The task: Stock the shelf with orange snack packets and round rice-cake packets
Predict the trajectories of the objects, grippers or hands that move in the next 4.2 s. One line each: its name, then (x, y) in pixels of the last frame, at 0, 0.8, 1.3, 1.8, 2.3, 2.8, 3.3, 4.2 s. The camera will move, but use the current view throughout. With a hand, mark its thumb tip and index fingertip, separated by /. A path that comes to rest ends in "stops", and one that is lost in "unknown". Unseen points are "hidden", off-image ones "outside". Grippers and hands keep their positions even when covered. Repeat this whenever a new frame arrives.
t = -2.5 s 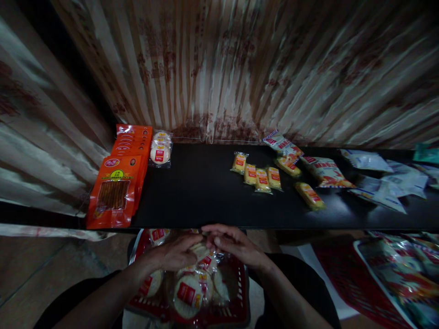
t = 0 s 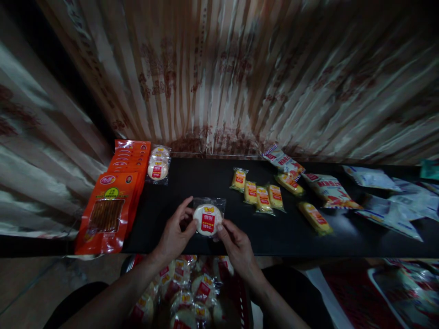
round rice-cake packet: (208, 219) (173, 189) (160, 181) (158, 175) (156, 174) (156, 173) (156, 174) (155, 178)
left hand: (198, 220)/(192, 198) (161, 201)/(163, 187) (158, 196)/(156, 181) (157, 193)/(157, 181) (157, 193)/(157, 180) (161, 195)/(158, 180) (160, 195)/(159, 180) (175, 261)/(181, 236)
right hand: (218, 226)/(211, 226) (179, 196)/(178, 193) (167, 186)/(167, 183) (164, 183)/(165, 181) (162, 181)/(167, 174) (162, 180)/(169, 168) (167, 183)/(172, 171) (182, 254)/(173, 233)

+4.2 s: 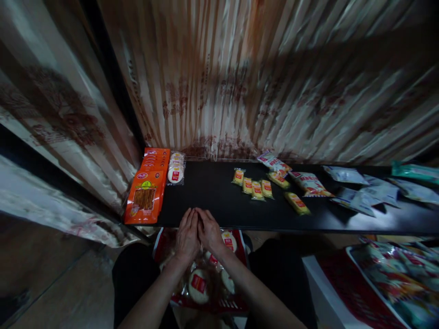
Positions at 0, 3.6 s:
round rice-cake packet: (199, 285) (204, 296)
right hand: (200, 223)/(193, 210) (230, 277)/(229, 253)

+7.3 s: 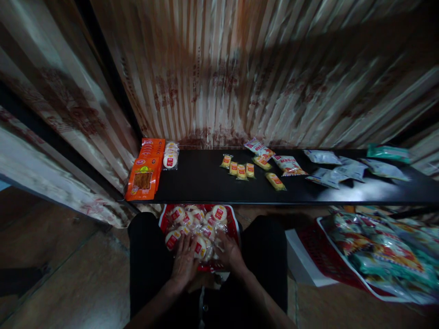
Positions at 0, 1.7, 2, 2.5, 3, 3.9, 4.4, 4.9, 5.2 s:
round rice-cake packet: (200, 247) (201, 239) (197, 233) (196, 235) (201, 244) (199, 249) (196, 237) (203, 240) (204, 240)
left hand: (193, 261)/(196, 237) (196, 246)/(191, 229) (193, 242)/(190, 225) (192, 244)/(189, 228) (195, 244)/(195, 230) (190, 240)/(190, 241) (188, 236)/(188, 238) (197, 244)/(195, 245) (198, 244)/(196, 244)
right hand: (217, 248)/(215, 232) (215, 243)/(217, 228) (213, 239)/(208, 222) (214, 229)/(214, 216) (217, 237)/(214, 229) (214, 242)/(208, 234) (216, 238)/(213, 232) (213, 238)/(212, 234) (210, 241)/(207, 235)

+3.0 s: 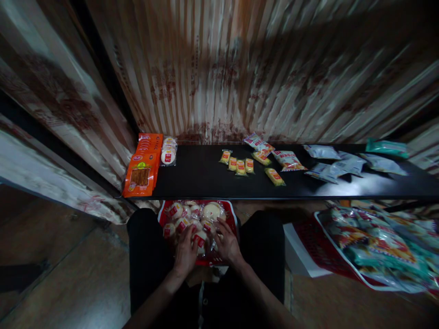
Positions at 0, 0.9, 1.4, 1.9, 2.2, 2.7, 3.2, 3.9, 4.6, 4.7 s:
round rice-cake packet: (200, 239) (198, 244) (195, 232) (202, 235) (203, 235) (205, 230) (199, 229) (195, 231) (196, 234) (199, 233)
left hand: (194, 239)/(194, 225) (189, 235)/(189, 236) (187, 232)/(187, 233) (196, 240)/(194, 240) (197, 240)/(195, 240) (201, 238)/(203, 231) (201, 236)/(197, 226) (192, 231)/(189, 226) (193, 232)/(194, 229) (192, 231)/(195, 227)
right hand: (216, 233)/(213, 224) (213, 237)/(207, 230) (215, 233)/(212, 227) (212, 233)/(211, 229) (209, 237)/(206, 230) (210, 236)/(206, 229) unknown

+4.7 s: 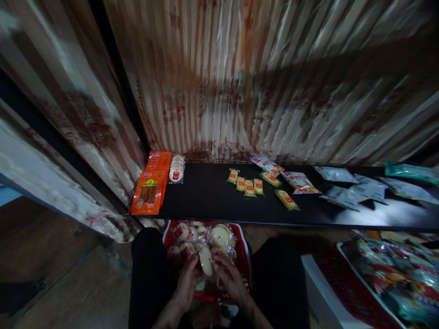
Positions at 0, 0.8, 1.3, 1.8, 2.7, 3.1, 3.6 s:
round rice-cake packet: (206, 260) (207, 253) (204, 237) (198, 212) (183, 187) (178, 180) (174, 177)
left hand: (198, 257)/(201, 254) (202, 258)/(201, 245) (199, 243)/(196, 229) (192, 217)/(191, 208) (178, 190)/(179, 184) (177, 187)/(175, 178) (177, 187)/(176, 178)
right hand: (216, 266)/(211, 260) (215, 259)/(207, 253) (212, 241)/(207, 235) (204, 218)/(202, 214) (190, 194)/(189, 191) (186, 187)/(185, 183) (183, 183)/(182, 180)

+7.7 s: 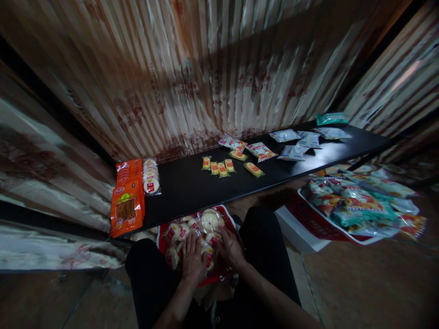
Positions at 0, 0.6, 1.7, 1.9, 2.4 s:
round rice-cake packet: (205, 251) (205, 254) (201, 237) (201, 238) (195, 236)
left hand: (203, 253)/(201, 237) (202, 253)/(200, 238) (200, 252)/(194, 232) (199, 251)/(194, 232) (196, 247)/(202, 244)
right hand: (223, 243)/(219, 228) (218, 237)/(215, 232) (208, 232)/(206, 232) (207, 233)/(205, 232) (202, 235)/(199, 233)

